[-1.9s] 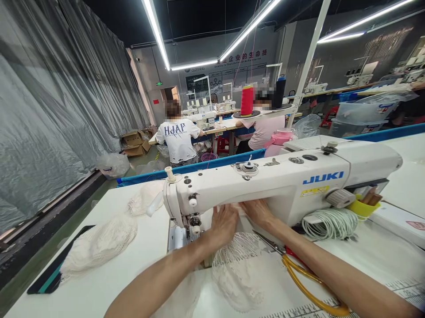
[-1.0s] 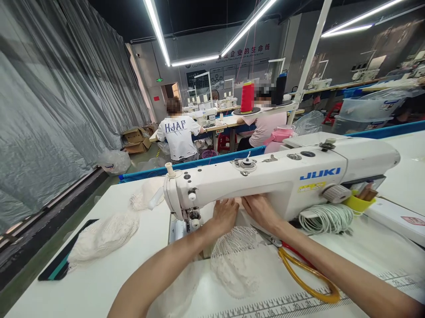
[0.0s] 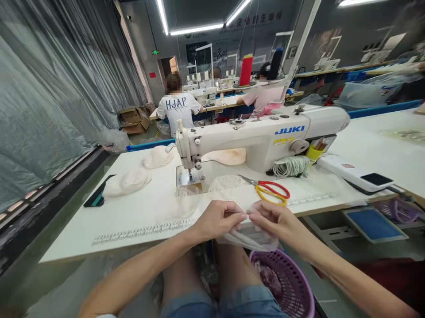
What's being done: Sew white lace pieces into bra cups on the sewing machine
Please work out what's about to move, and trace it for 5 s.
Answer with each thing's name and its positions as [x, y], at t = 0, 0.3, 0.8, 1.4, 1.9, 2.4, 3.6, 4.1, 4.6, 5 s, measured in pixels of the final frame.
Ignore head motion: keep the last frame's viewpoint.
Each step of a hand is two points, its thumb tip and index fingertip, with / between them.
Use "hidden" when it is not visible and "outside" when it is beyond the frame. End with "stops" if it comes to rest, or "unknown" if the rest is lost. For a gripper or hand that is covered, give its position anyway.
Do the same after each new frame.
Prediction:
sheer white mesh lining piece: [247, 235] [237, 249] [222, 271] [238, 237] [244, 226] [224, 188] [191, 205] stops
left hand: [247, 219]/[246, 224] [225, 249]/[228, 249] [222, 248]/[223, 271] [236, 217]/[237, 223] [236, 205]/[241, 212] [174, 200]/[180, 197] [190, 183]/[191, 187] [187, 182]/[189, 185] [188, 186]/[189, 185] [187, 187]/[191, 186]
right hand: [252, 215]/[253, 217] [244, 226]/[251, 238] [244, 265]/[224, 248] [266, 190]/[267, 191] [245, 209]/[245, 210] [229, 195]/[223, 189] [200, 199]/[201, 197] [198, 183]/[195, 188] [198, 187]/[193, 188] [196, 190]/[195, 189]

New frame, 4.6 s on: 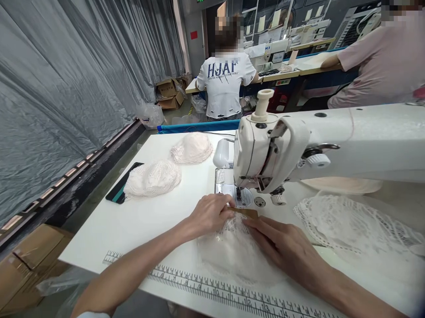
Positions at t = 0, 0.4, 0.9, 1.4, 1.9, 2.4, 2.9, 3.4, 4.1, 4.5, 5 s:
sheer white mesh lining piece: [232, 249] [233, 252] [239, 245] [244, 227] [244, 228] [243, 227] [242, 226] [241, 226] [239, 226] [238, 224] [240, 210]
white lace cup piece: [232, 240] [234, 241] [241, 233] [243, 221] [243, 221] [244, 219] [243, 215] [241, 215] [239, 216] [239, 216] [239, 205]
left hand: [232, 211]/[234, 209] [232, 213]/[237, 212] [242, 224]/[235, 218] [240, 205]/[234, 205] [234, 205]/[241, 206] [238, 210]/[241, 208] [233, 219]/[237, 223] [233, 229]/[235, 238] [230, 235]/[234, 239] [230, 240]/[237, 242] [243, 229]/[242, 217]
right hand: [255, 228]/[242, 222] [251, 233]/[245, 224] [262, 225]/[249, 222] [266, 213]/[247, 208] [264, 214]/[247, 211] [258, 242]/[247, 219] [259, 232]/[255, 237] [258, 241]/[249, 245] [257, 251]/[241, 249] [253, 255]/[240, 250] [250, 234]/[246, 207]

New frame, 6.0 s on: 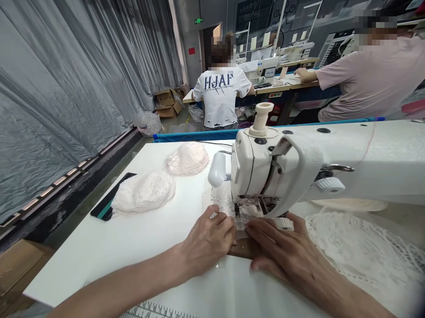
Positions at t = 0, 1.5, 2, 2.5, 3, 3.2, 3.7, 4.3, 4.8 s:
sheer white mesh lining piece: [229, 205] [219, 285] outside hidden hidden hidden hidden outside outside
white lace cup piece: [227, 202] [220, 269] outside hidden hidden hidden outside outside outside
left hand: [236, 232]/[232, 234] [223, 249]/[219, 224] outside/[236, 311] unknown
right hand: [253, 259]/[248, 230] [239, 239]/[239, 232] outside/[244, 307] unknown

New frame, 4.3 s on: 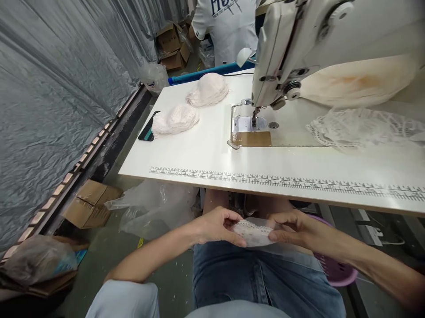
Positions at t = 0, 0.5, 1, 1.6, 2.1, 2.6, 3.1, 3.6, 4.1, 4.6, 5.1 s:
sheer white mesh lining piece: [259, 240] [253, 234] [259, 241] [266, 240] [269, 241] [264, 215] [239, 157] [239, 149] [240, 151] [239, 154] [240, 155]
white lace cup piece: [253, 232] [248, 224] [256, 234] [261, 232] [270, 233] [262, 205] [240, 150] [241, 145] [243, 146] [242, 150] [243, 150]
left hand: [251, 249]/[250, 234] [243, 231]/[242, 227] [259, 235]/[253, 232] [264, 229]/[251, 227] [284, 232]/[273, 227] [273, 199]/[262, 197] [253, 127]/[257, 124] [243, 123]/[255, 120] [245, 123]/[251, 123] [248, 124]/[241, 128] [247, 127]/[246, 128]
right hand: [268, 238]/[271, 243] [261, 232]/[269, 239] [261, 237]/[268, 243] [283, 244]/[281, 252] [280, 219]/[264, 215] [295, 210]/[274, 210] [268, 134]/[258, 144] [271, 130]/[257, 140] stops

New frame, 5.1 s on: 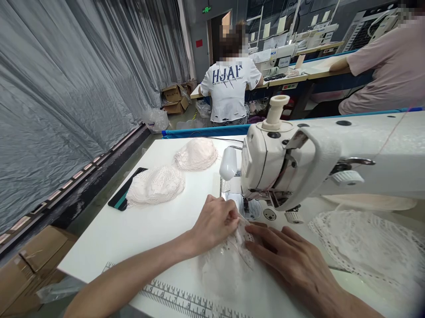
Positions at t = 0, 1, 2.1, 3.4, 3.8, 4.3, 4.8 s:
sheer white mesh lining piece: [227, 269] [228, 267] [229, 224] [229, 224] [225, 204] [220, 206] [221, 206]
white lace cup piece: [231, 261] [235, 255] [232, 225] [235, 223] [233, 202] stops
left hand: [235, 216]/[235, 220] [235, 213]/[239, 220] [240, 217]/[227, 209] [240, 228]/[234, 208] [247, 239]/[248, 232] [243, 231]/[244, 236] [262, 255]/[251, 227]
right hand: [268, 241]/[252, 247] [264, 242]/[251, 246] [270, 226]/[249, 218] [267, 233]/[249, 230] [265, 230]/[252, 229] [269, 233]/[253, 235] [269, 236]/[254, 239]

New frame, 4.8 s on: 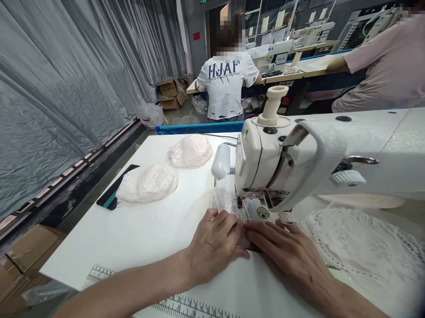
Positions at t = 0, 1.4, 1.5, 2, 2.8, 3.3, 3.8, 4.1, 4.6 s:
sheer white mesh lining piece: [214, 205] [211, 201] [212, 196] [227, 261] hidden hidden outside outside outside
white lace cup piece: [225, 201] [222, 197] [222, 193] [226, 250] outside hidden outside outside outside
left hand: [254, 254]/[244, 225] [250, 237]/[241, 225] [248, 233]/[241, 218] outside/[250, 287] unknown
right hand: [261, 235]/[246, 238] [256, 234]/[248, 222] [256, 232]/[248, 221] [246, 246]/[248, 245] unknown

